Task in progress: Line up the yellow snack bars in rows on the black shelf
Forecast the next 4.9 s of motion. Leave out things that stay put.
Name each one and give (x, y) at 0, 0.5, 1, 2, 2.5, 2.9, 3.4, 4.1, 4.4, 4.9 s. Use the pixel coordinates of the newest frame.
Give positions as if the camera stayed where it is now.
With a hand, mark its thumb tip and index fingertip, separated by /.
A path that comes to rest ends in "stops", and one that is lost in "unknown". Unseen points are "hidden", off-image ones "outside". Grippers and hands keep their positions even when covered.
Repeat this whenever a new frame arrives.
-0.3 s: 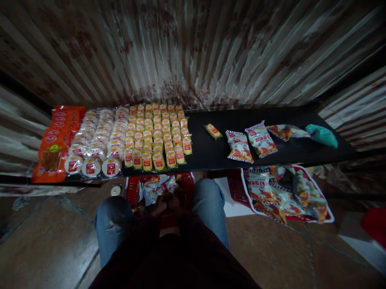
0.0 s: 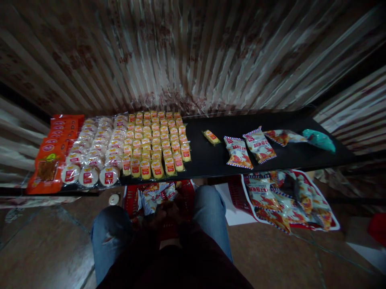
yellow snack bar with red label: hidden (170, 198) (171, 200) (168, 209) (166, 215) (171, 209) (172, 203) (172, 203) (172, 203) (172, 199)

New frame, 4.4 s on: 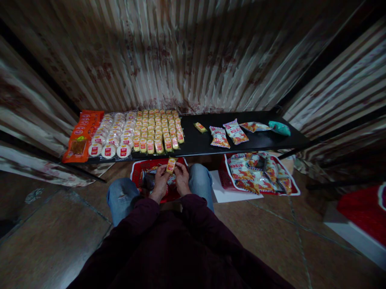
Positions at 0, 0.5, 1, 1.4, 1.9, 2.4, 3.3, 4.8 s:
yellow snack bar with red label: (171, 165) (171, 163) (171, 163) (170, 163) (171, 163) (174, 162) (176, 159) (186, 143)
left hand: (171, 172)/(168, 167) (172, 171)/(168, 166) (170, 169)/(167, 167) (170, 169)/(167, 167) (170, 169)/(168, 166) (173, 169)/(171, 165) (174, 166)/(172, 162) (185, 154)/(185, 146)
right hand: (175, 167)/(176, 164) (174, 167)/(174, 161) (173, 167)/(173, 161) (173, 167)/(173, 161) (173, 167)/(173, 161) (176, 166)/(177, 160) (177, 163)/(178, 158) (188, 146)/(188, 142)

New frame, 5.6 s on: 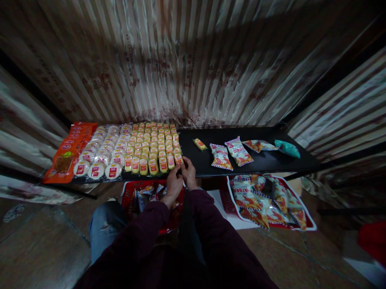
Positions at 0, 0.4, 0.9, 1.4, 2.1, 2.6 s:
right hand: (182, 163)/(182, 158) (182, 165)/(183, 160) (182, 167)/(182, 160) (181, 169)/(182, 161) stops

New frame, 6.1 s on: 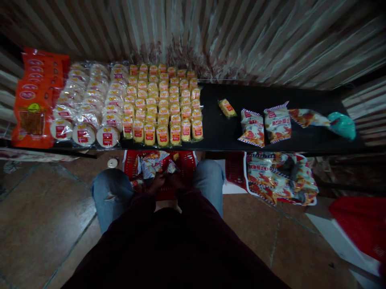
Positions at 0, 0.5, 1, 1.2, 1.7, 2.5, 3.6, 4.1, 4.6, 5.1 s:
yellow snack bar with red label: hidden hidden (167, 178) (168, 175) (169, 178) (165, 174) (164, 174) (164, 168) (166, 165) (166, 162)

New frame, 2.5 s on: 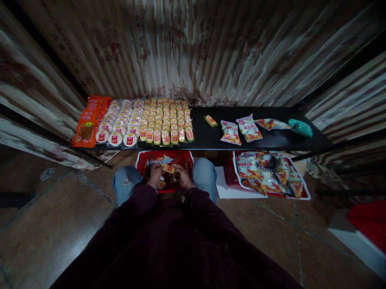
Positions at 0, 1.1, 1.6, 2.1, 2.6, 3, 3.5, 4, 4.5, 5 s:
yellow snack bar with red label: (169, 169) (168, 166) (168, 161) (169, 158) (169, 155) (175, 153) (188, 143) (191, 135) (191, 135) (190, 132)
left hand: (163, 167)/(160, 163) (167, 170)/(165, 167) (169, 168)/(166, 164) (170, 164)/(168, 160) (169, 163)/(168, 158) (175, 161)/(173, 155) (186, 151)/(187, 143) (190, 143)/(188, 135) stops
right hand: (175, 170)/(174, 167) (171, 171)/(172, 166) (170, 168)/(172, 163) (171, 164)/(172, 159) (171, 162)/(172, 157) (176, 159)/(177, 155) (191, 146)/(192, 142) (193, 138)/(195, 135) (191, 139)/(193, 132) (191, 138)/(193, 130)

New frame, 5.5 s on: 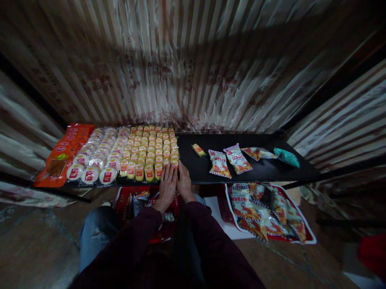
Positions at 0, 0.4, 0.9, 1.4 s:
right hand: (178, 172)/(178, 162) (178, 174)/(179, 164) (179, 176)/(179, 165) (185, 173)/(186, 163)

